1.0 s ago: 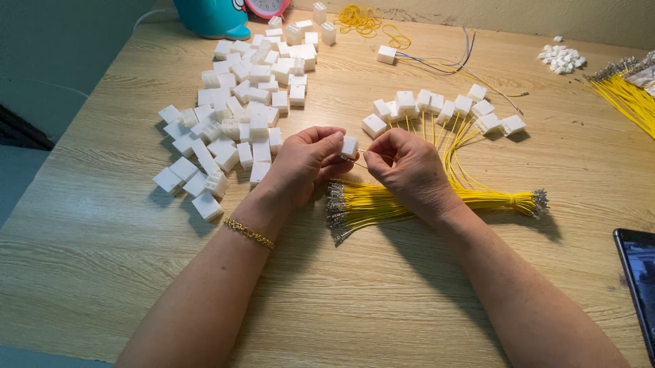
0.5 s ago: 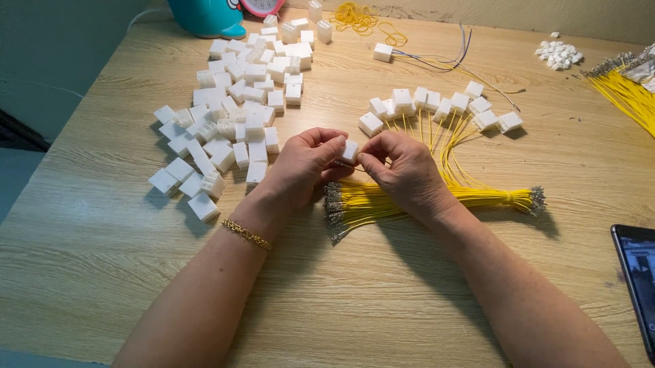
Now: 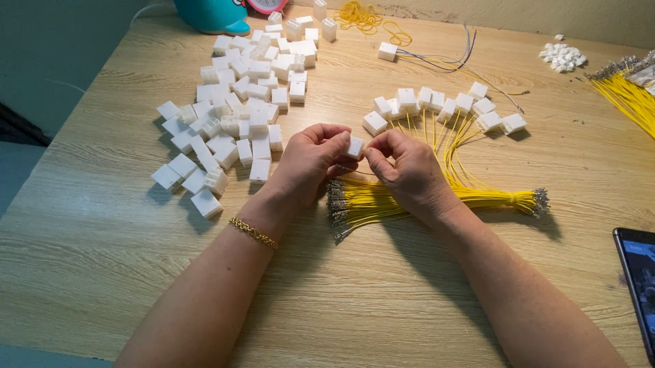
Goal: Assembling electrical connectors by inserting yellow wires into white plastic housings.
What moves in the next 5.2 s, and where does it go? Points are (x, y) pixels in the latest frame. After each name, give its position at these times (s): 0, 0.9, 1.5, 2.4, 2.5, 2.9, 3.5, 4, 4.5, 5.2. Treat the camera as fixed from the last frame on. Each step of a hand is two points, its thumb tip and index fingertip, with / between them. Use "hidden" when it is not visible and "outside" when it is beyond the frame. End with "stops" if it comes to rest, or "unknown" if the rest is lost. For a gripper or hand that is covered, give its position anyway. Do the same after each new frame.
white plastic connector housing: (355, 147) (353, 140) (366, 131) stops
white plastic connector housing: (297, 91) (297, 91) (316, 111) (346, 142) (346, 142) (350, 143) stops
yellow wire with metal terminal: (364, 152) (364, 151) (368, 147) (375, 141) (375, 141) (375, 141) (375, 141) hidden hidden hidden
yellow wire with metal terminal: (362, 173) (357, 154) (376, 142) (369, 145) stops
left hand: (351, 133)/(351, 132) (348, 123)/(347, 124) (311, 98)/(301, 89) (345, 123)/(346, 130) (343, 124)/(346, 128) (344, 133)/(348, 127) (352, 138)/(355, 127) stops
right hand: (368, 151)/(368, 151) (365, 161)/(363, 161) (381, 148)/(386, 149) (375, 148)/(376, 148) (375, 150)/(375, 150) (378, 152)/(380, 154) (375, 156)/(376, 157) (376, 147)/(374, 148) stops

